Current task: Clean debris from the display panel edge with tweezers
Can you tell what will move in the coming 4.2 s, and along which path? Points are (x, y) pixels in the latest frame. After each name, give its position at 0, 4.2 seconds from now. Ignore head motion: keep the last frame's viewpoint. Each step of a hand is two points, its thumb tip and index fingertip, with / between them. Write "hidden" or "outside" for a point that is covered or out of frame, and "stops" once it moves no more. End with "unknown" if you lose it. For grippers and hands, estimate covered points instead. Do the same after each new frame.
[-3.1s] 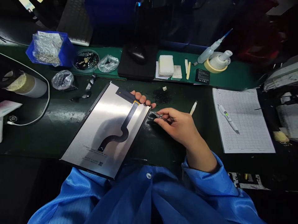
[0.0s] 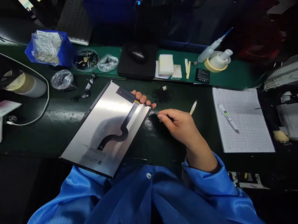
right hand: (159, 116)/(155, 116) (146, 125)/(151, 127)

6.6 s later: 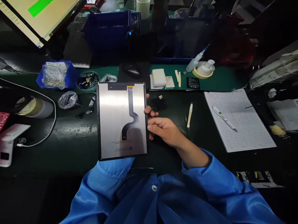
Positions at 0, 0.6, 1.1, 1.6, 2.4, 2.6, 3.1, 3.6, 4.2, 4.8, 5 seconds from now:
silver display panel with flex cable: (122, 121) (118, 118) (117, 117) (114, 118) (111, 118) (112, 119) (116, 121) (112, 121) (118, 123) (114, 122) (113, 122)
left hand: (123, 101)/(146, 99) (109, 100)/(138, 92) (108, 97)/(135, 92) (104, 97)/(131, 90) unknown
right hand: (146, 127)/(146, 131) (143, 140)/(142, 138) (143, 143)/(140, 140) (143, 144)/(139, 140) (142, 139)/(143, 139) (143, 134)/(144, 138) (147, 131)/(147, 131) (148, 135)/(142, 130) (156, 126)/(156, 130) (157, 128)/(161, 133) (156, 126)/(159, 132)

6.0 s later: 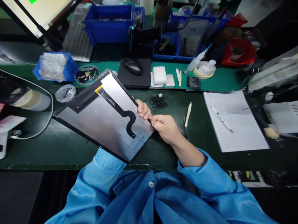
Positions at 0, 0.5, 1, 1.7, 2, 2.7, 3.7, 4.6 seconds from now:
silver display panel with flex cable: (108, 118) (108, 119) (109, 118) (109, 117) (110, 117) (107, 116) (114, 112) (115, 112)
black metal tweezers: hidden hidden hidden hidden hidden (160, 126) (154, 126) (154, 129)
left hand: (127, 99)/(136, 110) (127, 98)/(136, 107) (127, 97)/(136, 107) (127, 98)/(135, 108) (127, 98)/(135, 109) (123, 100)/(127, 105) (130, 104)/(135, 109) (133, 104)/(137, 109)
right hand: (152, 124)/(153, 129) (151, 124)/(154, 130) (151, 124)/(155, 130) (151, 124)/(154, 130) (151, 125)/(154, 130) (154, 128)/(155, 123) (153, 128)/(147, 125) (153, 130)/(146, 128)

